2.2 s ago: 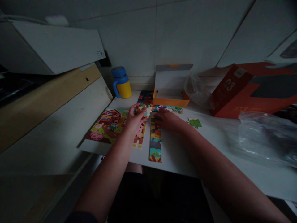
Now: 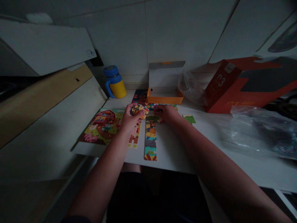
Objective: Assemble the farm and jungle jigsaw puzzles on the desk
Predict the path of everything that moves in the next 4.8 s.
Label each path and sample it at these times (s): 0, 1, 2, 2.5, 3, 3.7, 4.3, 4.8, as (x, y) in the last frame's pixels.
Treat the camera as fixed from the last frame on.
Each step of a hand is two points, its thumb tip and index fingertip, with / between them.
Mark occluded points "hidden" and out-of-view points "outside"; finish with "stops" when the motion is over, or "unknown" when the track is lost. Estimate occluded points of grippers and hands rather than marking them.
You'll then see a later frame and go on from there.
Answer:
right hand: (155, 113)/(155, 113) (154, 112)/(153, 112) (155, 122)/(154, 117) (156, 122)/(155, 117) (158, 122)/(155, 118) (156, 120)/(155, 118) (147, 114)/(152, 114) (148, 114)/(155, 113)

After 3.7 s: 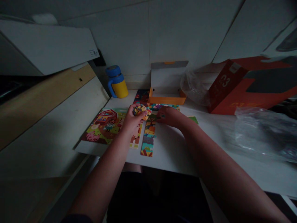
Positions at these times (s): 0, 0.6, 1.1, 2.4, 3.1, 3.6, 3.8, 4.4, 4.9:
orange jigsaw piece: hidden (150, 112) (152, 112) (158, 107) (161, 125) (159, 126) stops
right hand: (158, 120)/(157, 118) (149, 115)/(154, 114) (150, 114)/(156, 113) (161, 106)/(160, 106) (160, 121)/(163, 124) (158, 122)/(162, 124) (158, 122)/(160, 122) (160, 123)/(160, 122) (159, 130)/(157, 123)

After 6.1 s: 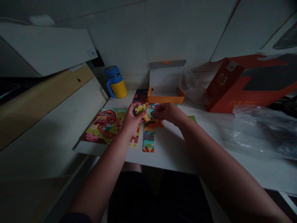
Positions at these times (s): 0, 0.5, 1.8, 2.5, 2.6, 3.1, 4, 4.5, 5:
teal and gray jigsaw piece: (151, 112) (154, 110) (159, 132) stops
green and teal jigsaw piece: hidden hidden hidden hidden hidden (147, 116) (147, 115) (152, 106) (151, 108)
right hand: (151, 114)/(156, 115) (154, 113)/(155, 105) (161, 130)/(161, 126) (160, 132)/(164, 128) (160, 131)/(164, 128) (151, 116)/(156, 116) (150, 116)/(155, 118) (155, 105)/(160, 104) (152, 111)/(155, 103)

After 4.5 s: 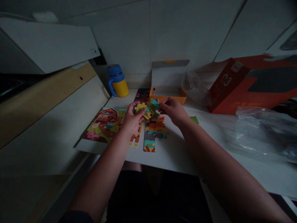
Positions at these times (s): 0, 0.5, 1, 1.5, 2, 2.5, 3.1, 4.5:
green and teal jigsaw piece: (154, 105) (152, 108) (154, 106) (155, 115) (164, 131) (162, 146) (159, 146) (156, 145)
right hand: (157, 104)/(161, 104) (154, 111)/(157, 102) (157, 107)/(161, 100) (156, 112)/(155, 110) (163, 125)/(162, 123) (165, 139)/(163, 138) (164, 140)/(163, 140) (157, 154)/(152, 146)

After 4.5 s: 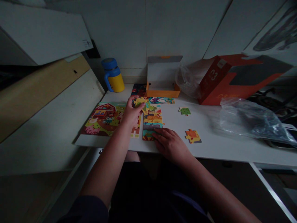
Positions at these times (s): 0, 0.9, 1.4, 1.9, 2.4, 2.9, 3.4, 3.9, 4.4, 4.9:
stack of jigsaw pieces: (141, 102) (157, 113) (148, 107) (148, 107) (149, 107) (159, 114) (160, 117) (159, 113) stops
yellow, green and teal jigsaw piece: hidden (163, 124) (170, 129) (169, 132) (167, 133) (171, 135) stops
yellow jigsaw piece: hidden hidden hidden hidden hidden (160, 114) (168, 119) (181, 122) (178, 132) (178, 134)
left hand: (147, 103)/(138, 98) (163, 120)/(159, 108) (154, 107)/(147, 101) (154, 107)/(147, 101) (155, 107)/(148, 102) (165, 120)/(161, 110) (168, 125)/(168, 113) (165, 119)/(163, 110) (163, 118)/(161, 108) (163, 118)/(161, 109)
right hand: (157, 142)/(152, 135) (164, 126)/(166, 125) (171, 125)/(169, 126) (169, 129)/(167, 128) (169, 129)/(170, 130) (169, 127)/(170, 124) (173, 124)/(175, 126) (187, 119)/(186, 119) (176, 126)/(176, 127) (176, 129)/(177, 130)

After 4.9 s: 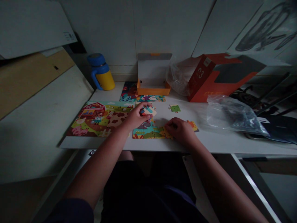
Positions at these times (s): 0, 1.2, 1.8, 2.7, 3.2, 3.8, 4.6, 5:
stack of jigsaw pieces: (148, 111) (147, 111) (156, 125) (154, 123) (155, 123) (155, 123) (151, 118) (148, 112)
cream and teal striped jigsaw piece: (150, 111) (150, 111) (159, 126) (157, 123) (157, 123) (158, 124) (157, 119) (159, 116)
left hand: (153, 116)/(151, 107) (153, 116)/(151, 107) (158, 132)/(161, 121) (158, 129)/(160, 119) (158, 129)/(160, 120) (158, 129)/(160, 119) (158, 126)/(159, 113) (156, 117)/(154, 108)
right hand: (167, 126)/(167, 127) (178, 122)/(175, 122) (168, 138)/(164, 125) (175, 126)/(174, 123) (173, 130)/(175, 132) (169, 133)/(174, 134) (159, 122)/(162, 125) (165, 114)/(166, 118)

